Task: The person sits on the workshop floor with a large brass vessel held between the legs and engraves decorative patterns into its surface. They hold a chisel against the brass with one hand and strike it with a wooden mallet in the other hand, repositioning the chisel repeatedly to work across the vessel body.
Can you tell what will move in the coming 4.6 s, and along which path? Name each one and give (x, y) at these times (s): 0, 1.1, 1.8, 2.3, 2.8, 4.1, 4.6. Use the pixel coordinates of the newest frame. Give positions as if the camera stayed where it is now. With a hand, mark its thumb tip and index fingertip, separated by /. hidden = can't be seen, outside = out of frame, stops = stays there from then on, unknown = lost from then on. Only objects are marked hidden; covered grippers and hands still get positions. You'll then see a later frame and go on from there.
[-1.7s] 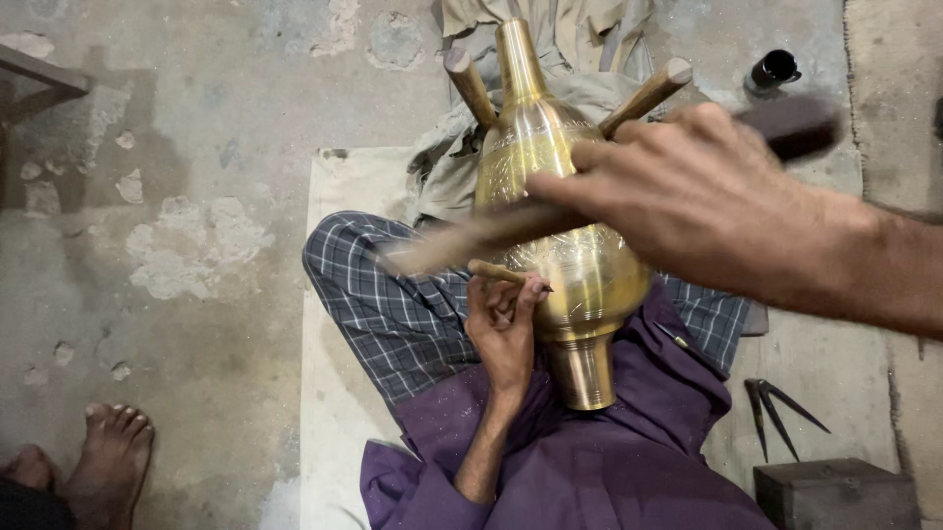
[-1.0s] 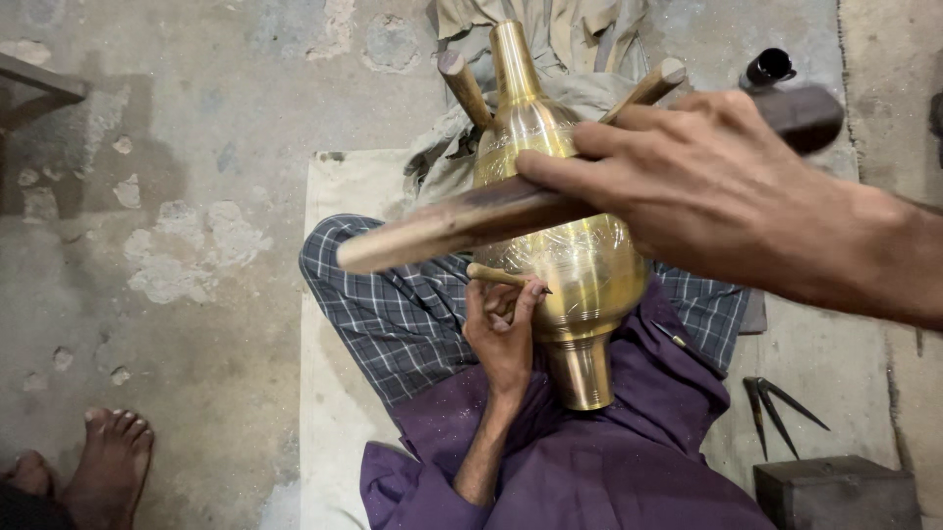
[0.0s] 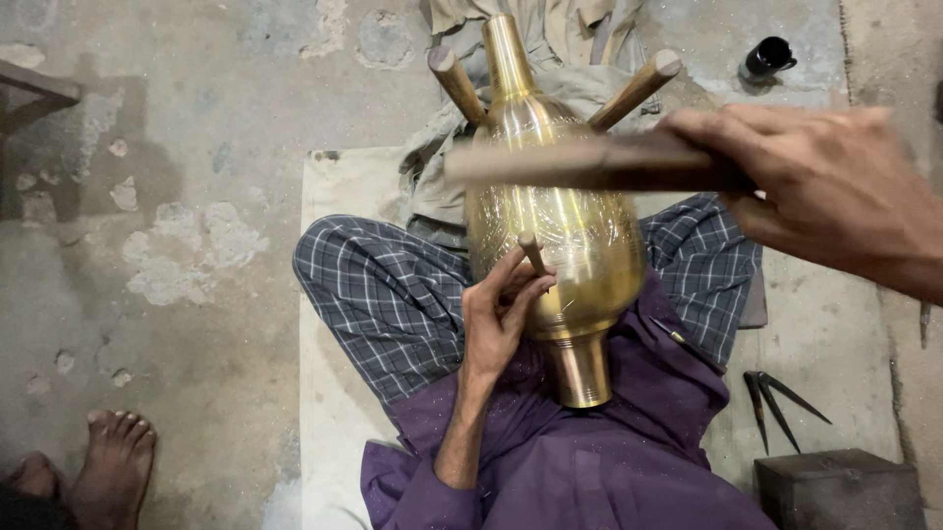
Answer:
long wooden mallet stick: (656, 163) (644, 196) (691, 197) (701, 196) (696, 198) (696, 229) (692, 240)
small engraving chisel: (536, 261) (530, 267) (523, 280) (525, 281) (528, 279) (528, 309) (529, 301)
left hand: (540, 280)/(530, 241) (540, 285)/(527, 252) (538, 290)/(518, 254) (538, 291)/(520, 259) (536, 291)/(518, 258) (549, 302)/(537, 282) (545, 303)/(534, 277)
right hand: (721, 177)/(680, 122) (684, 197)/(613, 183) (703, 196)/(635, 170) (712, 192)/(636, 173) (696, 202)/(618, 178) (698, 237)/(630, 213) (678, 240)/(624, 211)

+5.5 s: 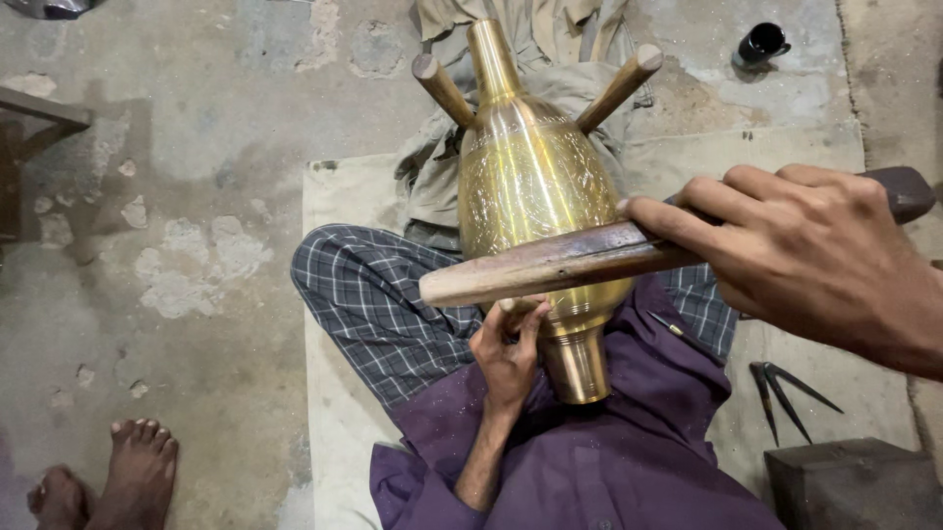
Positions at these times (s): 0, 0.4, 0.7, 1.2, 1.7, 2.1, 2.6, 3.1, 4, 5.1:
long wooden mallet stick: (675, 240) (701, 246) (708, 237) (694, 203) (736, 215) (707, 197) (716, 197) (708, 201) (741, 207) (715, 209)
small engraving chisel: (525, 305) (523, 301) (521, 299) (501, 237) (582, 210) (587, 208) (592, 212) (594, 212) (600, 223) (604, 237)
left hand: (545, 303)/(526, 286) (538, 304)/(515, 283) (536, 303)/(513, 279) (519, 252)/(491, 212) (586, 242)/(578, 193) (584, 240)/(586, 190) (588, 242)/(592, 191) (586, 243)/(592, 192) (590, 251)/(601, 203) (590, 267)/(609, 219)
right hand: (711, 233)/(645, 201) (697, 244)/(638, 229) (722, 239)/(668, 212) (687, 280)/(697, 234) (683, 272)/(699, 223) (682, 263)/(710, 191) (732, 244)/(727, 170) (745, 246)/(724, 179) (726, 247)/(740, 166) (715, 265)/(746, 198)

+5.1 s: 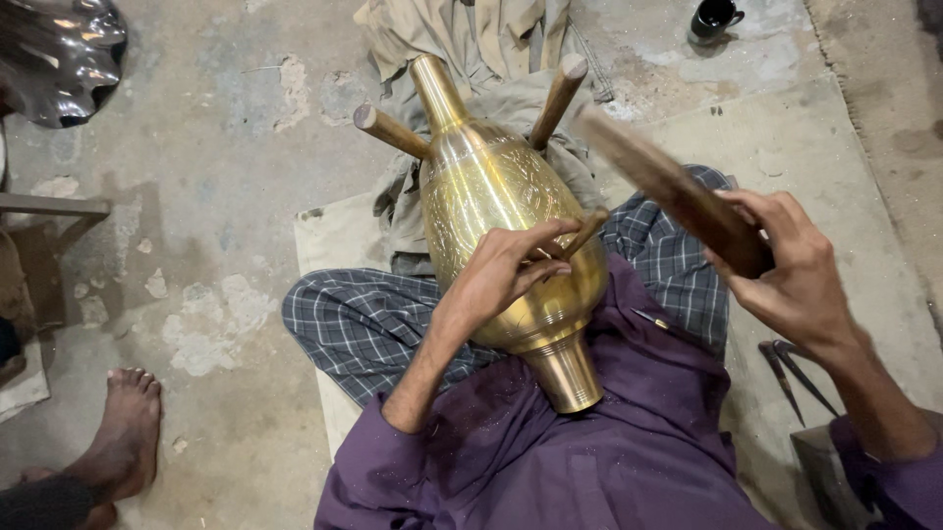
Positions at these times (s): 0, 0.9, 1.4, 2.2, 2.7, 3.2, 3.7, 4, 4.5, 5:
long wooden mallet stick: (682, 196) (709, 242) (702, 253) (666, 253) (662, 259) (662, 261) (663, 264) (676, 253) (675, 260) (679, 262)
small engraving chisel: (579, 240) (585, 247) (588, 251) (583, 265) (581, 270) (581, 273) (581, 276) (579, 277) (578, 282) (573, 285)
left hand: (570, 271)/(582, 221) (569, 275)/(588, 228) (569, 279)/(587, 233) (562, 286)/(588, 240) (557, 290)/(582, 252) (556, 294)/(584, 253) (558, 289)/(582, 257) (554, 297)/(577, 257) (543, 304)/(575, 267) (547, 305)/(568, 271)
right hand: (695, 251)/(709, 181) (690, 274)/(688, 225) (681, 288)/(675, 238) (700, 291)/(694, 241) (696, 295)/(690, 249) (709, 299)/(696, 255) (707, 299)/(698, 256) (712, 299)/(711, 251) stops

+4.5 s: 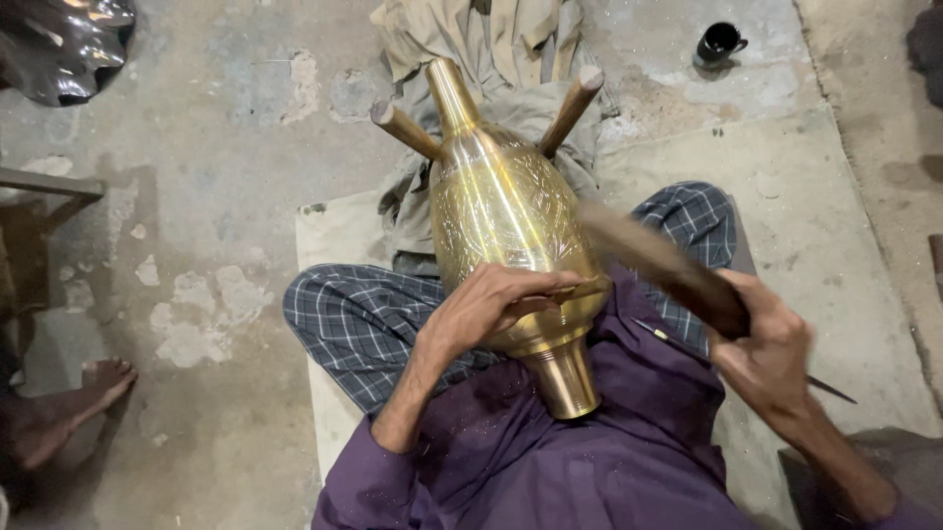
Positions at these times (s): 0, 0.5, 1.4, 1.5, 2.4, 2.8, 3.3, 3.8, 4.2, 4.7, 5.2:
long wooden mallet stick: (673, 274) (677, 276) (653, 291) (678, 280) (718, 255) (687, 281) (686, 279) (691, 277) (709, 254) (678, 225) (673, 180)
small engraving chisel: (579, 290) (574, 293) (564, 301) (569, 299) (552, 299) (556, 301) (550, 302) (537, 305) (451, 276) (467, 264) (479, 259)
left hand: (543, 310)/(577, 275) (547, 311)/(570, 278) (542, 313)/(572, 283) (542, 314)/(573, 283) (538, 316)/(558, 287) (539, 321)/(559, 287) (535, 319)/(547, 288) (530, 321)/(533, 291) (475, 286)/(446, 258) (487, 267)/(445, 236) (497, 269)/(464, 234)
right hand: (710, 311)/(711, 268) (704, 312)/(709, 271) (708, 309)/(697, 278) (709, 307)/(711, 271) (722, 304)/(743, 237) (710, 286)/(701, 251) (719, 285)/(700, 251) (728, 285)/(701, 247) (746, 289)/(698, 223) (692, 263)/(656, 201) (681, 202)/(620, 165)

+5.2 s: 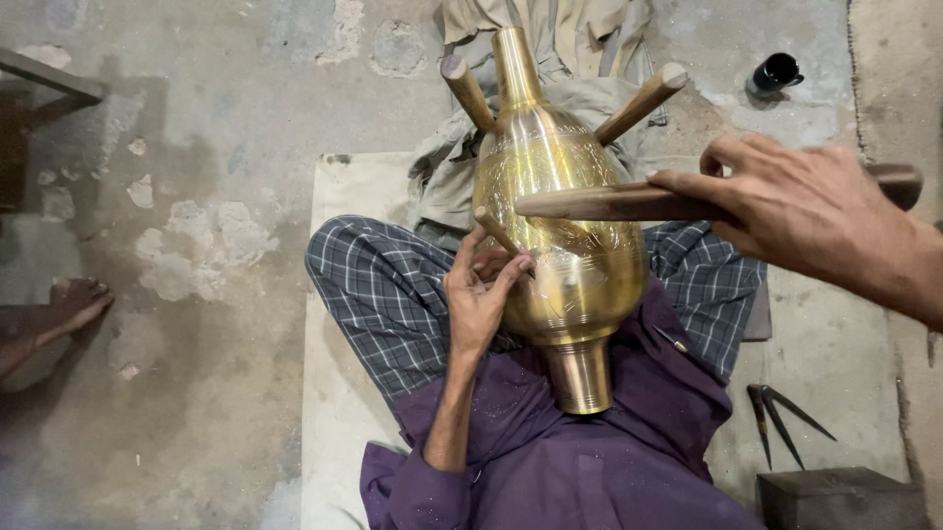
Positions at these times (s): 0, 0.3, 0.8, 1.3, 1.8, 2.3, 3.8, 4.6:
long wooden mallet stick: (715, 197) (679, 142) (698, 129) (683, 138) (655, 141) (636, 142) (680, 138) (652, 152)
small engraving chisel: (504, 241) (506, 242) (509, 241) (510, 245) (510, 245) (511, 250) (507, 269) (508, 273)
left hand: (521, 255)/(493, 214) (521, 255)/(491, 215) (525, 258)/(501, 221) (525, 261)/(502, 225) (528, 263)/(502, 228) (527, 269)/(499, 236) (526, 280)/(495, 258) (527, 281)/(498, 257)
right hand: (718, 221)/(664, 174) (690, 161)/(628, 111) (669, 136)/(602, 127) (665, 139)/(589, 138) (653, 142)/(585, 137) (645, 148)/(588, 129) (644, 157)/(567, 142) (603, 183)/(556, 154)

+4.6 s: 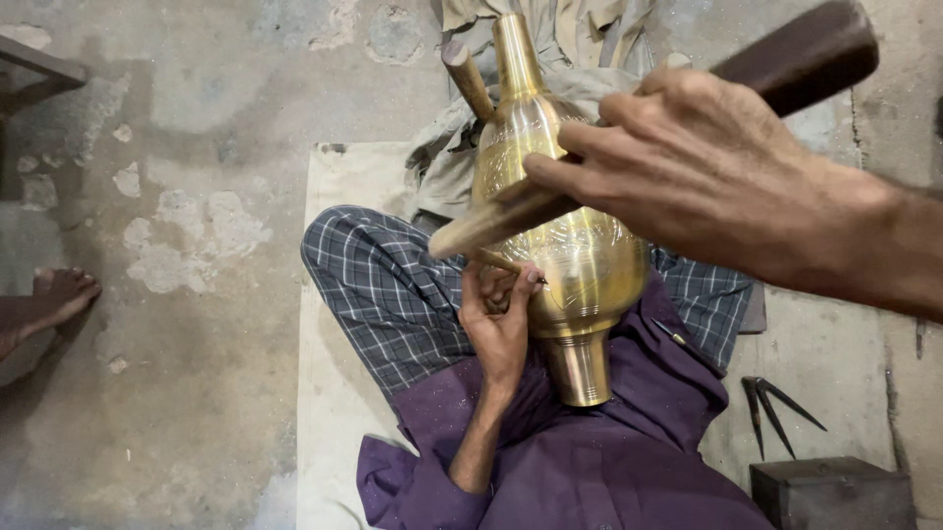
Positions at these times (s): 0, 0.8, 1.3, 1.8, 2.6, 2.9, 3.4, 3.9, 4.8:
long wooden mallet stick: (656, 143) (652, 149) (679, 151) (689, 151) (720, 185) (720, 184) (723, 190) (715, 193) (687, 195)
small engraving chisel: (507, 265) (510, 269) (509, 271) (508, 270) (543, 260) (541, 255) (541, 256) (536, 262) (532, 277)
left hand: (526, 273)/(497, 249) (527, 276)/(498, 256) (527, 279)/(494, 252) (532, 278)/(511, 264) (545, 278)/(542, 239) (543, 277)/(537, 241) (543, 278)/(536, 241) (545, 282)/(529, 245) (534, 291)/(526, 256)
right hand: (605, 175)/(558, 145) (593, 182)/(556, 146) (609, 184)/(574, 154) (635, 180)/(566, 150) (723, 220)/(688, 158) (729, 196)/(674, 158) (736, 198)/(683, 167) (722, 192)/(653, 166) (716, 224)/(674, 162)

